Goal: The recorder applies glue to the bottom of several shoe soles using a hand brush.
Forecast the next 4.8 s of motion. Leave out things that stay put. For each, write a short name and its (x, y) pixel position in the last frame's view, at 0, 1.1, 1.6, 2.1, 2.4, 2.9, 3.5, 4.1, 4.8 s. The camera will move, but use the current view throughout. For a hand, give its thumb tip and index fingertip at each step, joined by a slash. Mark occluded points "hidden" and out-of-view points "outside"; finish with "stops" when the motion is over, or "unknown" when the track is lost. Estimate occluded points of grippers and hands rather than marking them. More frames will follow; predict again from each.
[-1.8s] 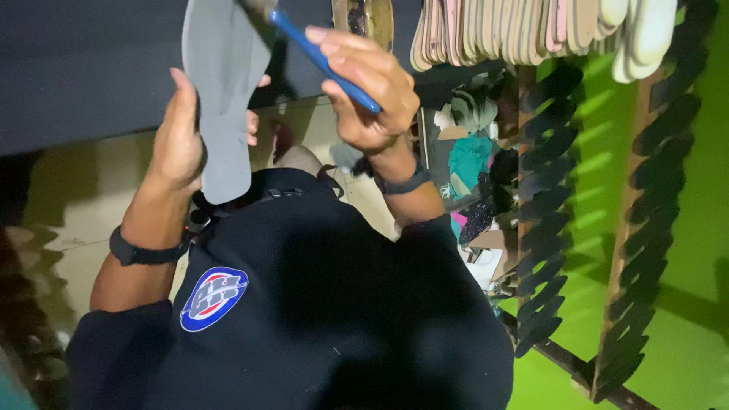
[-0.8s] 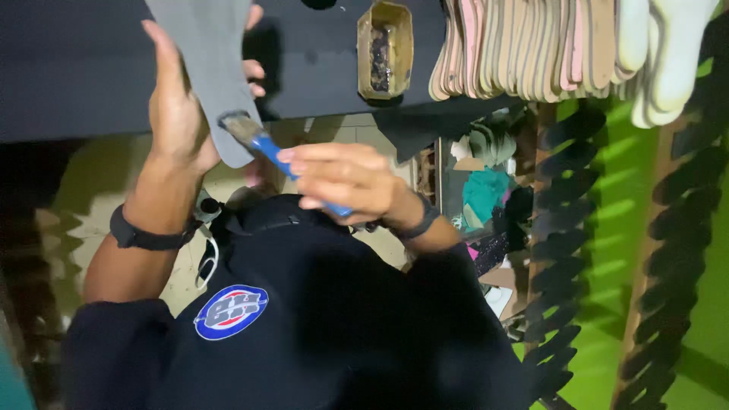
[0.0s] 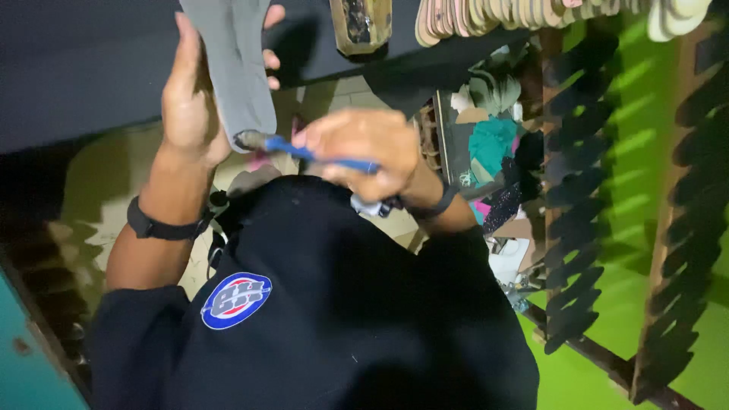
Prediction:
grey shoe sole: (233, 40) (236, 78) (200, 97) (203, 91) (203, 64) (195, 8) (226, 31) (240, 42) (291, 55)
blue-handled glue brush: (305, 153) (221, 96) (257, 111) (254, 65) (239, 125) (193, 188) (478, 52) (435, 6) outside
left hand: (170, 22)/(246, 2) (204, 42)/(252, 48) (142, 93)/(203, 75) (151, 94)/(215, 72) (131, 61)/(201, 21) (154, 53)/(225, 27) (175, 37)/(236, 34) (190, 45)/(246, 29) (254, 65)/(290, 45)
right hand: (319, 169)/(323, 151) (353, 119)/(348, 74) (309, 160)/(303, 138) (285, 150)/(286, 120) (321, 161)/(313, 139) (296, 193)/(300, 169) (475, 78)/(480, 67) (428, 52)/(438, 31) (412, 17)/outside

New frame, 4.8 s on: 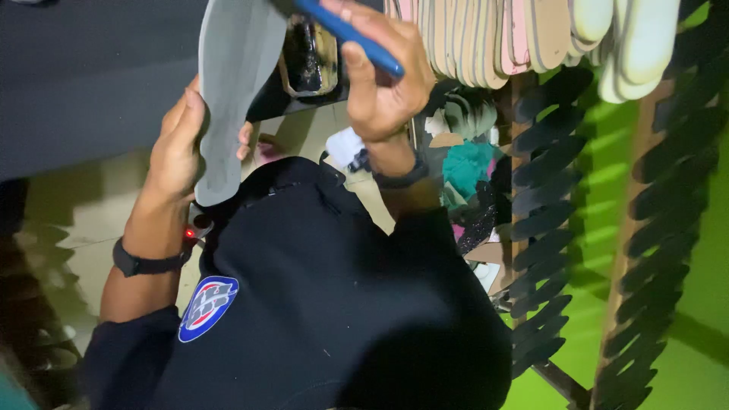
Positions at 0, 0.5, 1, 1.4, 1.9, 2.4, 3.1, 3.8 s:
grey shoe sole: (233, 74) (231, 85) (231, 83) (168, 84) (36, 139) outside outside outside
blue-handled glue brush: (336, 25) (322, 59) (311, 111) (329, 57) (411, 112) stops
left hand: (189, 85)/(235, 62) (186, 94)/(223, 68) (185, 91)/(219, 72) (124, 107)/(162, 84) outside/(19, 135) outside outside outside
right hand: (343, 49)/(347, 27) (351, 77)/(350, 58) (338, 128)/(338, 111) (331, 73)/(335, 55) (315, 127)/(319, 91) (259, 144)/(255, 132) outside outside

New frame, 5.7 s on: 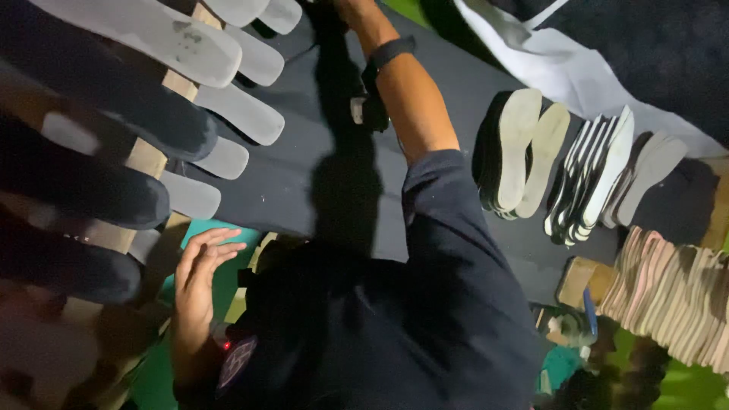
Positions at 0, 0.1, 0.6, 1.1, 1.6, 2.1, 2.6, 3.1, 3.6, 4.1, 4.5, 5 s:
grey shoe sole with a dark line: (652, 171) (652, 171) (652, 171) (652, 171) (652, 171) (652, 171) (652, 171) (652, 171) (605, 177) (593, 173) (596, 176) (608, 182)
left hand: (210, 246)/(226, 231) (210, 247)/(226, 233) (238, 263)/(253, 252) (349, 299)/(363, 291) (488, 322)/(491, 321) (536, 311)/(536, 311) (622, 289)/(613, 284) (616, 216)/(605, 212) (613, 229)/(597, 232) (605, 227)/(587, 234) (606, 224)/(592, 222) (619, 233)/(613, 234)

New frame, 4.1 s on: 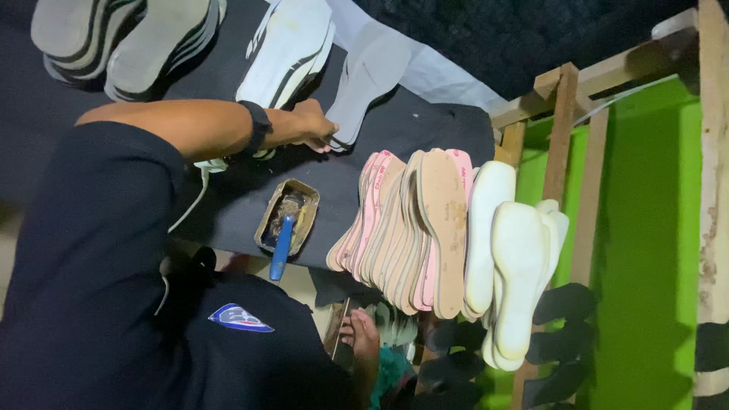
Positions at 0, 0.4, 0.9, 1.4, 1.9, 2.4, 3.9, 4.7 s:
blue-handled glue brush: (282, 239) (282, 239) (282, 239) (282, 239) (282, 239) (282, 239) (313, 198) (305, 198)
grey shoe sole with a dark line: (364, 82) (372, 88) (336, 85) (245, 91) (194, 148) (145, 178) (223, 212) (237, 218)
left hand: (339, 126)/(324, 138) (341, 123)/(329, 124) (308, 113)/(295, 112) (196, 118)/(199, 111) (164, 210)/(162, 193) (174, 202)/(215, 192) (194, 181)/(252, 186) (215, 190)/(265, 199)
right hand: (356, 316)/(352, 312) (355, 314)/(350, 309) (350, 310)/(346, 306) (346, 281)/(345, 278) (237, 248)/(246, 225) (182, 244)/(197, 240) (305, 213)/(310, 203) (308, 199)/(312, 195)

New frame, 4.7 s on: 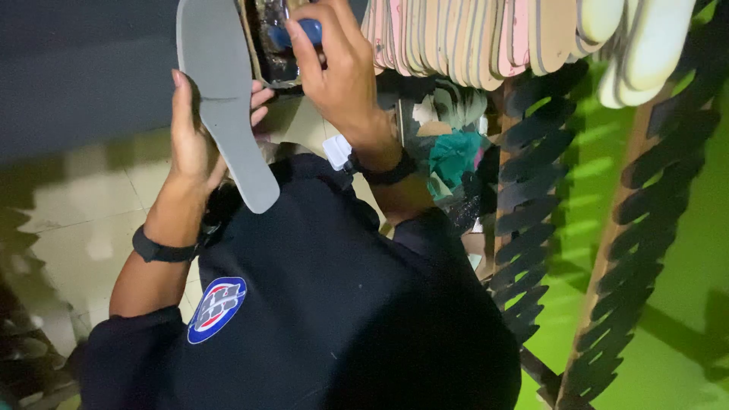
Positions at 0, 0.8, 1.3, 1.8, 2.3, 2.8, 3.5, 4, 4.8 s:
blue-handled glue brush: (290, 33) (227, 66) (197, 163) outside outside (2, 369) outside outside outside
grey shoe sole with a dark line: (223, 100) (213, 100) (180, 106) (159, 130) (128, 151) (83, 179) (91, 187) (83, 178) (70, 173)
left hand: (173, 78)/(244, 69) (157, 77)/(231, 64) (105, 85)/(198, 65) (78, 109)/(178, 82) (38, 133)/(151, 99) outside/(100, 117) outside/(116, 138) outside/(100, 125) outside/(101, 118)
right hand: (295, 24)/(297, 13) (270, 38)/(272, 27) (325, 104)/(312, 87) (195, 143)/(191, 107) (192, 164)/(183, 135) (174, 264)/(170, 234) (124, 216)/(121, 203) (127, 219)/(123, 218) (141, 215)/(136, 203)

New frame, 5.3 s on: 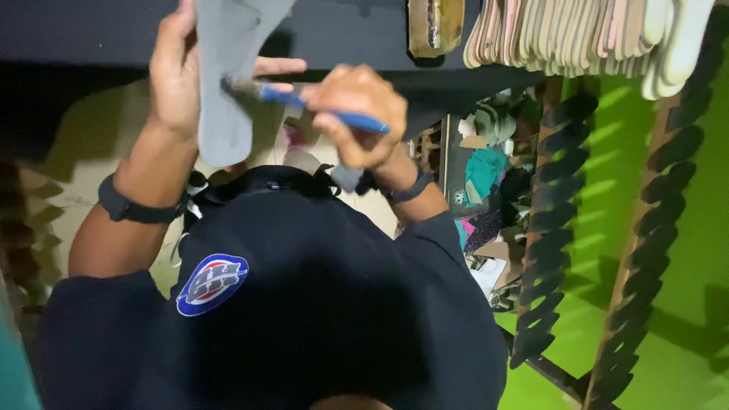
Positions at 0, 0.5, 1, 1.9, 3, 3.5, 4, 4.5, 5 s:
blue-handled glue brush: (308, 105) (285, 142) (260, 135) (301, 131) (342, 102) (391, 119) (541, 46) (473, 8) (451, 70)
grey shoe sole with a dark line: (229, 40) (217, 28) (210, 14) (225, 20) (289, 40) (341, 14) (358, 5) (252, 0) (178, 55)
left hand: (183, 5)/outside (168, 0)/outside outside (168, 10)/outside (244, 40)/(297, 38) (308, 16)/(344, 8) (331, 12)/(356, 14) (228, 29)/(248, 17) (153, 84)/(175, 62)
right hand: (313, 128)/(312, 111) (289, 165)/(290, 152) (258, 167)/(264, 147) (309, 141)/(308, 127) (344, 115)/(343, 102) (386, 135)/(391, 118) (558, 51)/(549, 44) (467, 39)/(460, 18) (435, 110)/(447, 68)

